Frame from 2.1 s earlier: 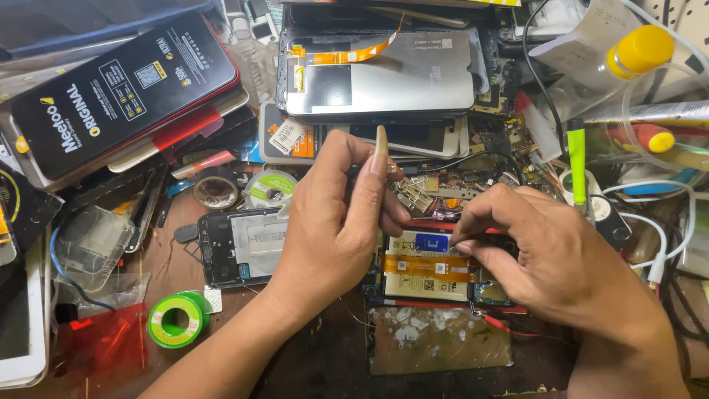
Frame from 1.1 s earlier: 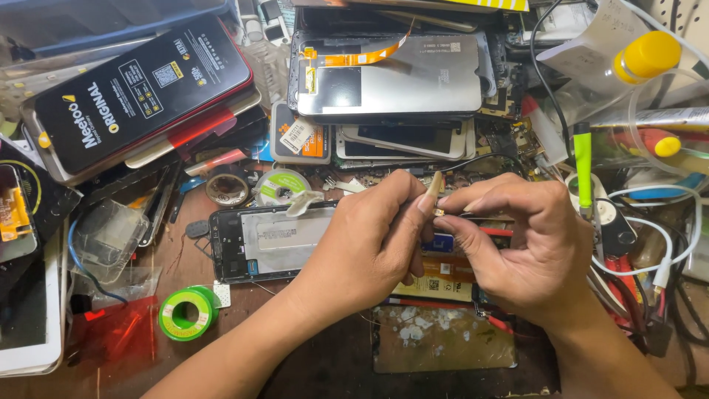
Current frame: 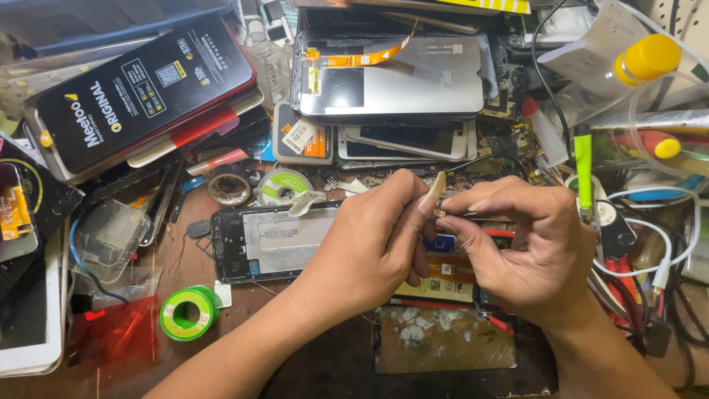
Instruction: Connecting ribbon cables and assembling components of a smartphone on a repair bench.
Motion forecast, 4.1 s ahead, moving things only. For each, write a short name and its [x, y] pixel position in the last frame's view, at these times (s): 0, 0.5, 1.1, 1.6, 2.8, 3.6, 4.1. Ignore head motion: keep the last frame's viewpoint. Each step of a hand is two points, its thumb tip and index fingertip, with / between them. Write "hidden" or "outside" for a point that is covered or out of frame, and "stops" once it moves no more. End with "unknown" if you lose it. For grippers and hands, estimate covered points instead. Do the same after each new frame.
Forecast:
black phone mid-frame with silver plate: [284, 242] [284, 242] [284, 242] [284, 242] [317, 269] [402, 317] [417, 184]
tiny gold flex connector piece: [440, 213] [443, 214] [464, 200] [472, 192] [430, 245] [439, 250] [444, 253]
left hand: [434, 200]/[422, 226] [438, 204]/[416, 228] [255, 100]/[274, 116] [336, 264]/[323, 201] [325, 252]/[315, 221] [385, 278]/[378, 260] [316, 188]/[237, 88]
right hand: [446, 222]/[484, 204] [444, 227]/[489, 207] [477, 203]/[508, 178] [477, 199]/[519, 181] [440, 249]/[440, 238] [420, 290]/[422, 239] [492, 206]/[521, 166]

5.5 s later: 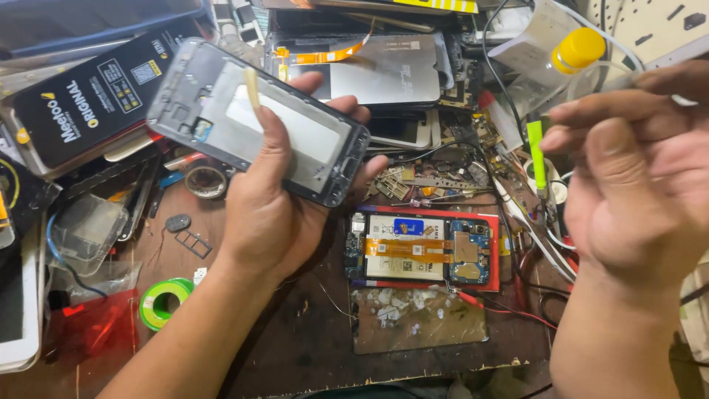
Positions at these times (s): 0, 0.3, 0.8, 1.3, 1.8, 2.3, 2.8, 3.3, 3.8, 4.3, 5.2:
black phone mid-frame with silver plate: [257, 122] [238, 117] [248, 125] [274, 136] [298, 146] [312, 155] [308, 149] [305, 153] [302, 157] [299, 160] [296, 159]
perforated metal tweezers: [452, 184] [452, 184] [451, 187] [443, 186] [493, 150] [592, 229] [510, 216] [502, 211] [486, 216] [488, 204] [478, 216]
left hand: [265, 115]/[314, 83] [315, 132]/[289, 71] [321, 143]/[296, 82] [335, 156]/[330, 98] [354, 176]/[357, 117] [365, 209]/[368, 125] [369, 207]/[362, 118] [359, 200]/[356, 122] [356, 201]/[348, 121] [353, 197]/[340, 121] [325, 159]/[335, 116]
right hand: [608, 119]/[645, 88] [508, 163]/[518, 145] [462, 192]/[461, 192] [455, 188]/[467, 180] [490, 156]/[505, 148] [541, 186]/[538, 163] [459, 177]/[438, 165] [447, 194]/[437, 184] [437, 194]/[422, 179] [446, 183]/[423, 174] [427, 198]/[403, 191]

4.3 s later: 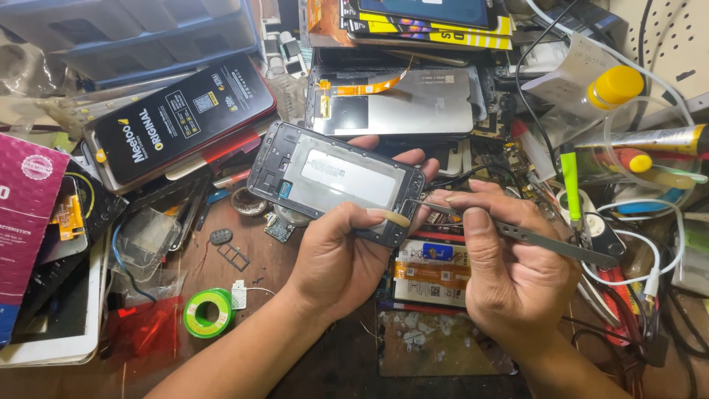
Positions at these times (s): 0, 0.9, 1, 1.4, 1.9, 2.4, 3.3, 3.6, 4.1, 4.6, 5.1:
black phone mid-frame with silver plate: [336, 182] [333, 180] [333, 179] [332, 178] [321, 176] [321, 176] [320, 181] [318, 175] [321, 176] [320, 175] [315, 176]
perforated metal tweezers: [518, 233] [508, 244] [505, 243] [505, 242] [493, 241] [495, 250] [480, 272] [500, 235] [496, 225] [493, 219] [485, 217]
left hand: [384, 218]/[375, 146] [360, 181]/[370, 142] [360, 181]/[370, 141] [363, 184]/[372, 142] [381, 188]/[359, 135] [359, 173]/[365, 130] [366, 179]/[372, 143] [363, 171]/[360, 134] [368, 204]/[361, 136] [378, 202]/[361, 138] [371, 205]/[356, 140]
right hand: [476, 209]/[453, 199] [457, 224]/[434, 216] [455, 223]/[435, 216] [457, 224]/[437, 217] [459, 226]/[443, 219] [457, 231]/[439, 217] [435, 242]/[426, 222] [462, 219]/[448, 210] [465, 209]/[446, 208] [460, 206]/[442, 205] [455, 207]/[438, 199]

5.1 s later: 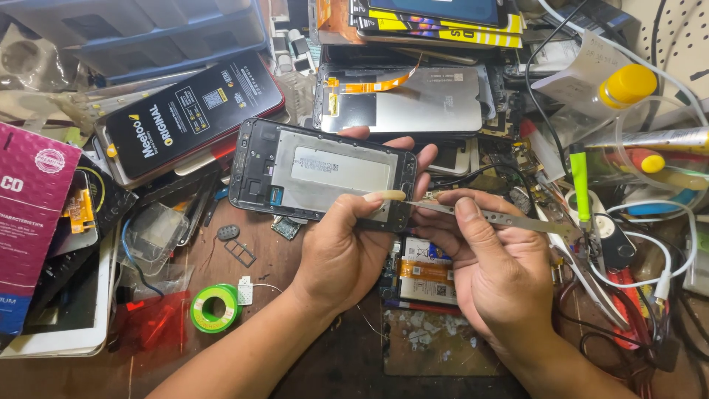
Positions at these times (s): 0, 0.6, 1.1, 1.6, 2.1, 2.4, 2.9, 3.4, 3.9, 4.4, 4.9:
black phone mid-frame with silver plate: [323, 174] [325, 175] [325, 178] [328, 179] [335, 181] [331, 180] [330, 185] [333, 184] [333, 183] [349, 173] [367, 184]
perforated metal tweezers: [494, 217] [488, 213] [496, 220] [493, 217] [516, 223] [520, 224] [521, 230] [517, 222] [521, 229] [515, 254] [478, 279]
left hand: [379, 203]/[364, 138] [371, 188]/[364, 135] [369, 192]/[362, 136] [379, 207]/[366, 137] [386, 215]/[379, 144] [388, 217]/[403, 157] [398, 217]/[435, 177] [396, 218]/[432, 177] [391, 215]/[377, 143] [350, 158]/[405, 153] [322, 149]/[415, 175]
right hand: [464, 207]/[446, 198] [464, 202]/[440, 197] [467, 210]/[451, 200] [466, 207]/[449, 200] [488, 213]/[469, 209] [487, 211]/[469, 202] [486, 210]/[466, 204] [486, 208]/[469, 198] [488, 210]/[467, 206] [466, 230]/[469, 211] [411, 258]/[420, 254]

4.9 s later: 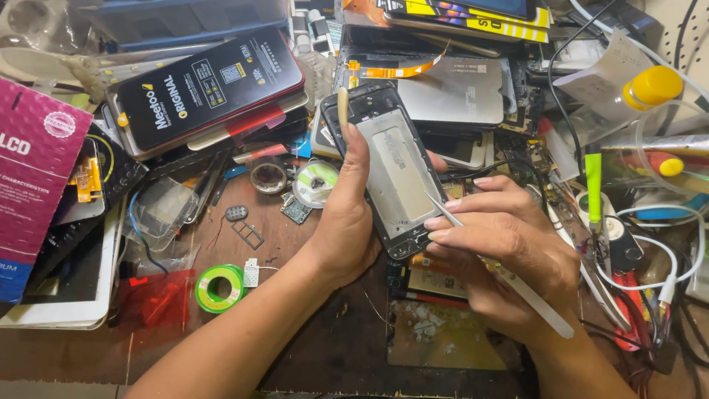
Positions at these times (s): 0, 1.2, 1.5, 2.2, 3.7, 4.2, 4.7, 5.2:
black phone mid-frame with silver plate: [388, 170] [398, 175] [403, 181] [400, 180] [372, 213] [366, 163] [360, 159] [363, 167]
perforated metal tweezers: [498, 269] [484, 289] [479, 299] [508, 295] [546, 253] [563, 240] [554, 230] [556, 225]
left hand: [346, 131]/[436, 164] [361, 137]/[443, 183] [362, 136]/[446, 184] [353, 129]/[441, 165] [432, 305]/[442, 152] [423, 182]/[400, 113] [411, 176]/[388, 111] [426, 185]/[399, 118]
right hand: [429, 246]/[440, 242] [434, 259]/[422, 258] [438, 267]/[421, 265] [440, 274]/[450, 265] [465, 234]/[500, 223] [539, 227]/[526, 193] [513, 205]/[495, 189] [518, 201]/[498, 188]

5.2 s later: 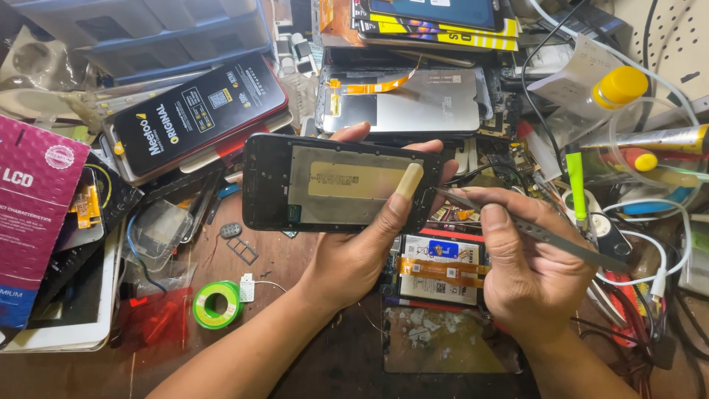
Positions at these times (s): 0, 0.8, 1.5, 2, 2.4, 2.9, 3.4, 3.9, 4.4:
black phone mid-frame with silver plate: [341, 184] [340, 182] [343, 178] [347, 179] [346, 177] [350, 175] [357, 186] [359, 201] [369, 213]
perforated metal tweezers: [532, 229] [526, 219] [527, 209] [528, 212] [531, 225] [536, 201] [517, 247] [509, 254] [512, 247]
left hand: [401, 198]/[373, 136] [395, 192]/[368, 131] [407, 204]/[373, 129] [416, 219]/[379, 132] [417, 217]/[383, 134] [422, 223]/[389, 130] [438, 236]/[448, 203] [445, 249]/[456, 190] [444, 249]/[460, 200]
right hand: [494, 208]/[476, 196] [488, 204]/[472, 192] [494, 200]/[477, 189] [495, 199]/[477, 189] [487, 208]/[475, 195] [505, 198]/[490, 186] [454, 217]/[469, 208] [441, 227]/[462, 221] [446, 233]/[472, 219]

